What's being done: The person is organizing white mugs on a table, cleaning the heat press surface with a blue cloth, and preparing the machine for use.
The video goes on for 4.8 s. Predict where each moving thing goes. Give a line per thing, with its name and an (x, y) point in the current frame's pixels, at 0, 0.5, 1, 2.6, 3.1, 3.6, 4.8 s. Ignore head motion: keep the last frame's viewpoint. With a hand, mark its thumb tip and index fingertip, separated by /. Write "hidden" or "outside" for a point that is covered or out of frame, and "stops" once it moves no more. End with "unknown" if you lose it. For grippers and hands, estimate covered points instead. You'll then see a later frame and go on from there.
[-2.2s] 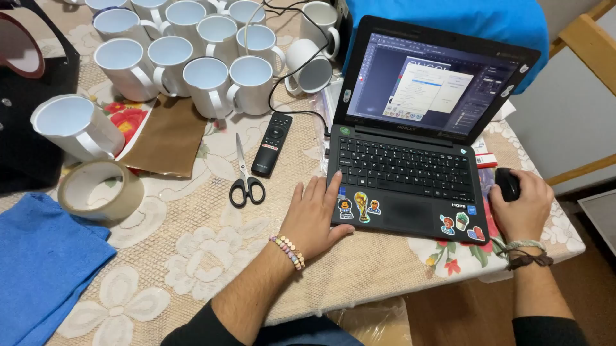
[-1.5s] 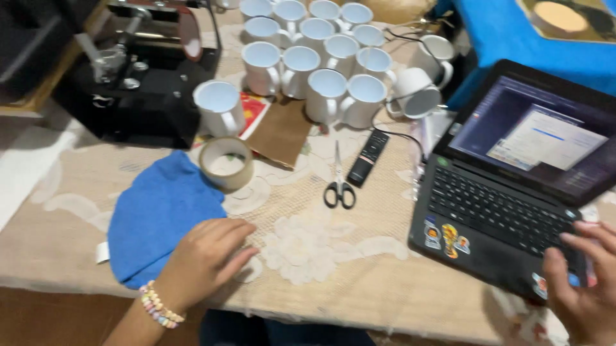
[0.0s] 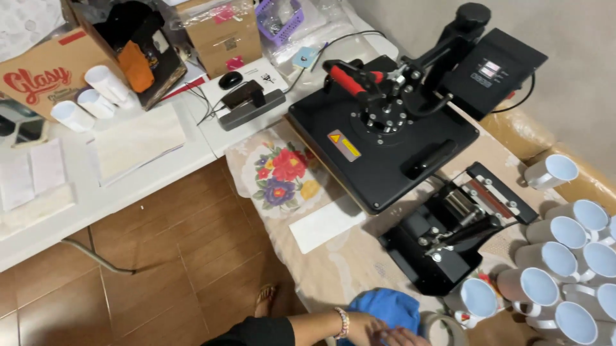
purple plastic basket: (279, 17) (279, 17) (279, 17) (278, 13) (285, 13) (281, 32) (262, 174)
clear plastic bag of white blanks: hidden hidden hidden (289, 14) (298, 18) (296, 52) (257, 200)
left hand: outside/(389, 335) (271, 278)/(297, 278) (261, 237)/(287, 228) (288, 42)/(288, 44) (291, 46)/(293, 45) (267, 70)/(267, 70) (233, 198)/(231, 200)
right hand: (387, 336)/(379, 326) (297, 280)/(301, 268) (311, 246)/(293, 222) unknown

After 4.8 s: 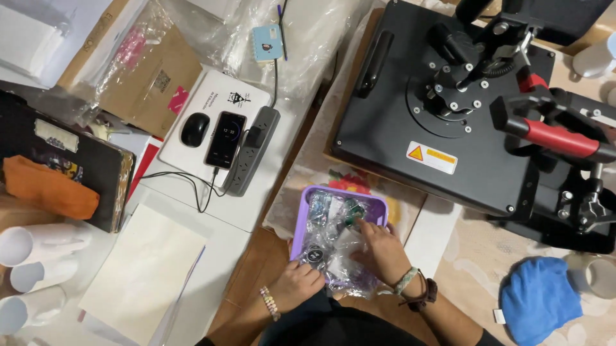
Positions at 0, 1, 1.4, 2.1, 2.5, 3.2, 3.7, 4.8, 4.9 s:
purple plastic basket: (339, 235) (483, 297) (519, 293) (526, 294) (526, 294) (526, 294) (526, 294) (489, 291) (491, 291)
clear plastic bag of white blanks: (348, 264) (477, 327) (513, 334) outside (539, 337) (500, 309) (506, 336) (513, 307) (516, 307)
left hand: (319, 276)/(318, 279) (438, 322)/(438, 325) (461, 323)/(465, 315) (484, 265)/(509, 264) (496, 285)/(492, 288) (488, 300)/(479, 298) (497, 319)/(513, 303) (490, 310)/(527, 299) (490, 315)/(531, 301)
right hand: (351, 255)/(355, 218) (484, 320)/(499, 295) (522, 325)/(519, 313) outside outside/(543, 340) (502, 307)/(517, 287) (508, 321)/(504, 309) (519, 326)/(521, 316) (522, 319)/(517, 317)

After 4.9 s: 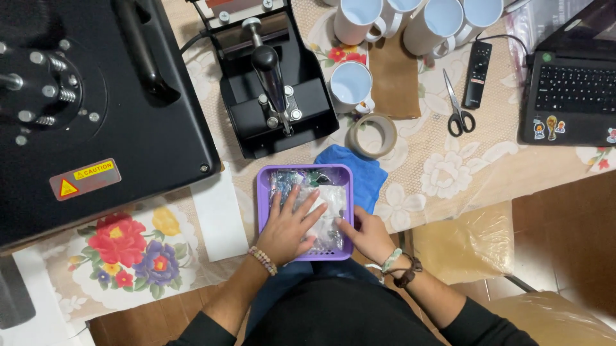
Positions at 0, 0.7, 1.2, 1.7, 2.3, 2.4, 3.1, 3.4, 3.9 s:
purple plastic basket: (305, 212) (307, 218) (102, 323) outside outside outside outside outside outside
clear plastic bag of white blanks: (324, 215) (318, 216) (110, 309) outside outside outside outside outside outside
left hand: (312, 237)/(327, 204) (259, 232)/(256, 239) outside outside outside outside outside outside outside
right hand: (334, 222)/(342, 215) (331, 220)/(340, 215) (167, 264)/(177, 268) (112, 296)/(113, 281) outside outside outside outside outside

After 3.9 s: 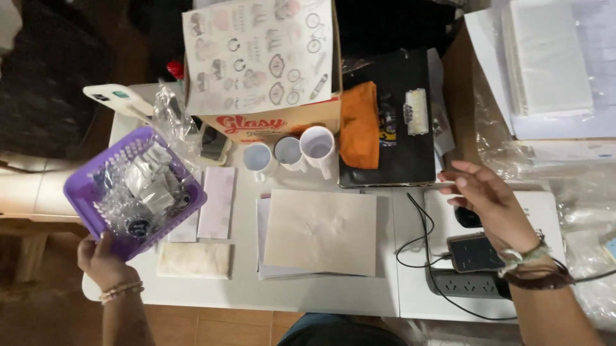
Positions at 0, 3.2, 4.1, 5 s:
purple plastic basket: (135, 194) hidden (369, 304) (369, 304)
left hand: (113, 236)/(105, 232) outside outside outside
right hand: (462, 186)/(452, 166) outside outside outside

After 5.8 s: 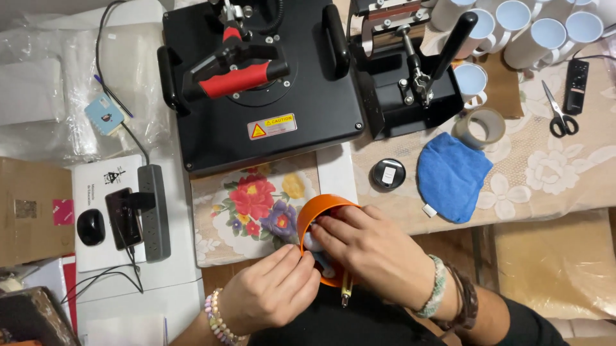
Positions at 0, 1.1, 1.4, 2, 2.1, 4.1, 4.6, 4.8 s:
orange plastic cup: (329, 235) (333, 228) (324, 229) (268, 239) (260, 242) (0, 101) outside outside
round black jar: (388, 174) (388, 174) (388, 174) (378, 173) (394, 169) outside outside outside
light blue stapler: (314, 240) (396, 220) (324, 235) (256, 233) (251, 236) hidden hidden hidden
left hand: (317, 282)/(312, 274) (302, 282)/(303, 271) (298, 278)/(302, 271) (256, 284)/(259, 282) (256, 289)/(256, 285) (25, 117)/(25, 120) (18, 110)/(4, 106) (16, 110)/outside
right hand: (327, 254)/(313, 228) (388, 236)/(401, 202) (343, 242)/(342, 219) (364, 180)/(374, 151) (365, 188)/(376, 155) (295, 216)/(293, 209) unknown

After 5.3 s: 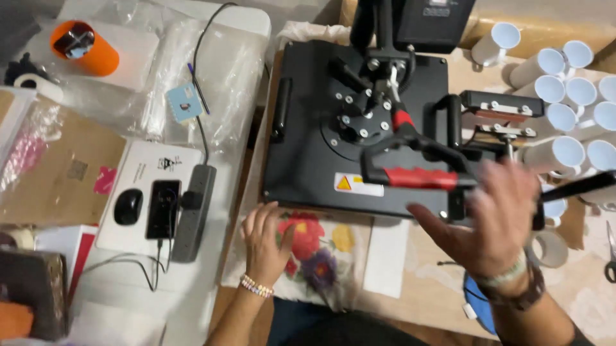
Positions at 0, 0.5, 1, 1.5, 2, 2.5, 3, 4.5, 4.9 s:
black heat press top with red-handled lever: (358, 130) (362, 135) (361, 132) (364, 135) (362, 137) (330, 126) (274, 87) (265, 32) (265, 32)
large brown protective sheet: hidden hidden hidden hidden hidden (430, 199) (430, 199) (356, 145) (359, 141)
left hand: (292, 228)/(283, 210) (297, 126)/(283, 99) (286, 119)/(284, 80) (287, 120)/(282, 79) (282, 121)/(282, 78) (259, 96)/(273, 65) (207, 76)/(200, 48) (274, 130)/(267, 128) (276, 123)/(271, 122)
right hand: (410, 204)/(468, 196) (408, 160)/(391, 127) (431, 105)/(404, 99) unknown

